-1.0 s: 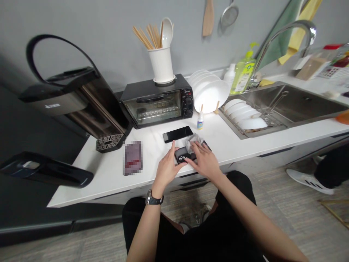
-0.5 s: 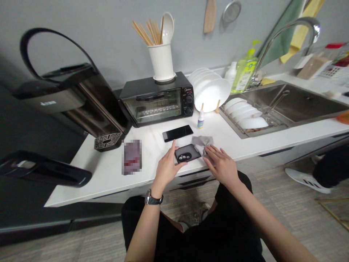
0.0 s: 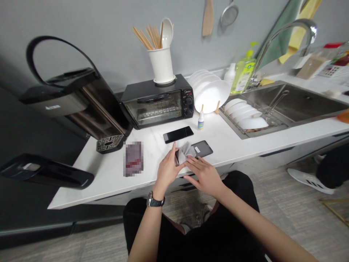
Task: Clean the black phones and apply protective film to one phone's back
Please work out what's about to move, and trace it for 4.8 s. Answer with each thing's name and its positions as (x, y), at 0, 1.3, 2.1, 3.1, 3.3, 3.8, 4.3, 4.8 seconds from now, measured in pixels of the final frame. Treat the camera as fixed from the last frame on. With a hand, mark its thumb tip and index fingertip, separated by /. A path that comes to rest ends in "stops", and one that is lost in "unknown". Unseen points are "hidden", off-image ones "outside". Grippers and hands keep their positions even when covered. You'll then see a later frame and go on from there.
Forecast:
gray cleaning cloth: (187, 151) (184, 148) (183, 151) (203, 143) (184, 145) (195, 152) (186, 146) (208, 143)
right hand: (185, 177)/(183, 164) (175, 167)/(176, 154) (178, 179)/(176, 163) (200, 160)/(203, 148) (178, 165)/(181, 152) (204, 156)/(205, 151) (183, 162)/(185, 147) (201, 159)/(205, 144)

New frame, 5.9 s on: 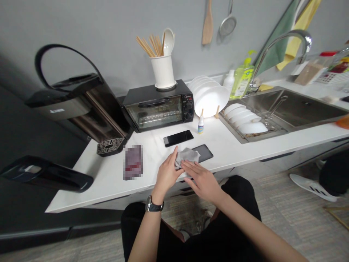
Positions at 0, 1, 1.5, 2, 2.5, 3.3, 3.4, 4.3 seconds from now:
black phone with oval camera: (195, 156) (193, 157) (193, 156) (193, 156) (193, 158) (196, 156) (195, 157) (182, 140)
gray cleaning cloth: (188, 156) (204, 147) (211, 148) (202, 154) (205, 146) (193, 153) (190, 154) (218, 148)
left hand: (182, 167)/(177, 146) (185, 168)/(178, 145) (187, 169)/(178, 145) (187, 169)/(178, 145) (186, 169)/(178, 145) (186, 168)/(179, 146) (185, 168)/(178, 146) (177, 146)/(176, 138)
right hand: (184, 180)/(179, 165) (189, 162)/(193, 147) (203, 163)/(202, 150) (199, 172)/(196, 156) (193, 164)/(194, 149) (184, 177)/(185, 157) (181, 181)/(182, 160) (225, 156)/(218, 153)

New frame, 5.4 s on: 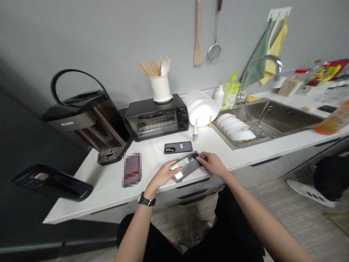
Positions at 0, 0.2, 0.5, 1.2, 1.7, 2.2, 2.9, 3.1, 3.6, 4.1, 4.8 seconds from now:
gray cleaning cloth: (205, 158) (205, 159) (215, 150) (177, 165) (185, 161) (199, 159) (199, 160) (183, 163) (199, 160) (188, 169) (187, 170)
left hand: (184, 167)/(183, 164) (182, 170)/(180, 158) (183, 177)/(180, 161) (176, 178)/(173, 155) (179, 177)/(174, 155) (181, 179)/(174, 155) (181, 179)/(174, 155) (178, 177)/(175, 156) (181, 179)/(175, 156) (177, 179)/(174, 156) (175, 178)/(175, 157)
right hand: (196, 156)/(199, 160) (196, 158)/(199, 160) (210, 149)/(208, 145) (173, 185)/(170, 169) (177, 175)/(180, 159) (193, 170)/(195, 155) (193, 170)/(195, 156) (174, 177)/(178, 161) (193, 169)/(195, 156) (184, 186)/(183, 170) (184, 185)/(182, 170)

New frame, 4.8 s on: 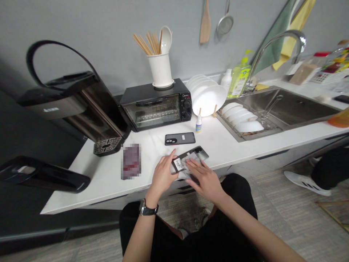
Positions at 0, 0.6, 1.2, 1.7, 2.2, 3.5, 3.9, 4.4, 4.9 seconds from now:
gray cleaning cloth: (190, 163) (182, 166) (181, 161) (199, 153) (201, 158) (198, 163) (182, 162) (192, 155) (207, 155)
left hand: (177, 171)/(177, 149) (174, 171)/(177, 149) (179, 170)/(178, 150) (183, 173)/(178, 149) (184, 173)/(177, 148) (184, 174)/(176, 147) (178, 171)/(177, 148) (183, 172)/(178, 148) (184, 174)/(178, 148)
right hand: (187, 179)/(185, 163) (174, 186)/(174, 166) (169, 185)/(171, 165) (187, 163)/(191, 148) (197, 168)/(197, 154) (197, 173)/(197, 156) (168, 187)/(171, 166) (184, 165)/(188, 150) (201, 164)/(203, 149)

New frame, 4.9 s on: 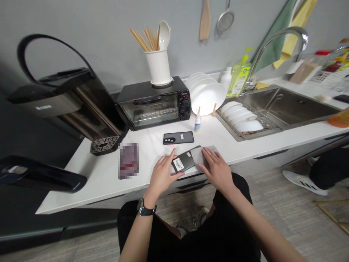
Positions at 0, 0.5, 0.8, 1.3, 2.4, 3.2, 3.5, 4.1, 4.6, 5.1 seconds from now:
gray cleaning cloth: (205, 155) (186, 164) (198, 154) (200, 160) (185, 161) (191, 166) (207, 155) (207, 154) (202, 161) (188, 166)
right hand: (199, 165)/(201, 149) (178, 190)/(176, 169) (193, 161)/(195, 148) (193, 170)/(193, 154) (169, 179)/(172, 160) (183, 182)/(180, 166) (186, 161)/(190, 147) (194, 159)/(199, 145) (194, 173)/(192, 158) (172, 187)/(174, 167)

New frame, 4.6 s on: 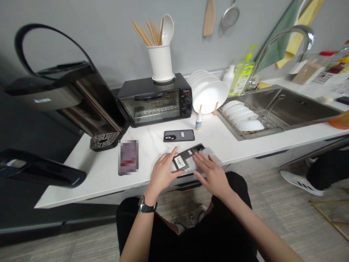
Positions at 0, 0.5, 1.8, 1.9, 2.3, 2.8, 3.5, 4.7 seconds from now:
gray cleaning cloth: (203, 159) (188, 164) (187, 166) (194, 166) (189, 157) (206, 152) (197, 149) (181, 153)
left hand: (182, 172)/(178, 147) (178, 170)/(177, 147) (179, 170)/(178, 147) (183, 172)/(178, 147) (176, 168)/(178, 147) (184, 171)/(178, 147) (183, 167)/(180, 151) (177, 163)/(179, 164)
right hand: (195, 171)/(193, 156) (172, 184)/(174, 164) (171, 186)/(174, 163) (184, 181)/(185, 160) (171, 169)/(177, 152) (195, 154)/(198, 141) (195, 148)/(192, 138) (174, 154)/(175, 154)

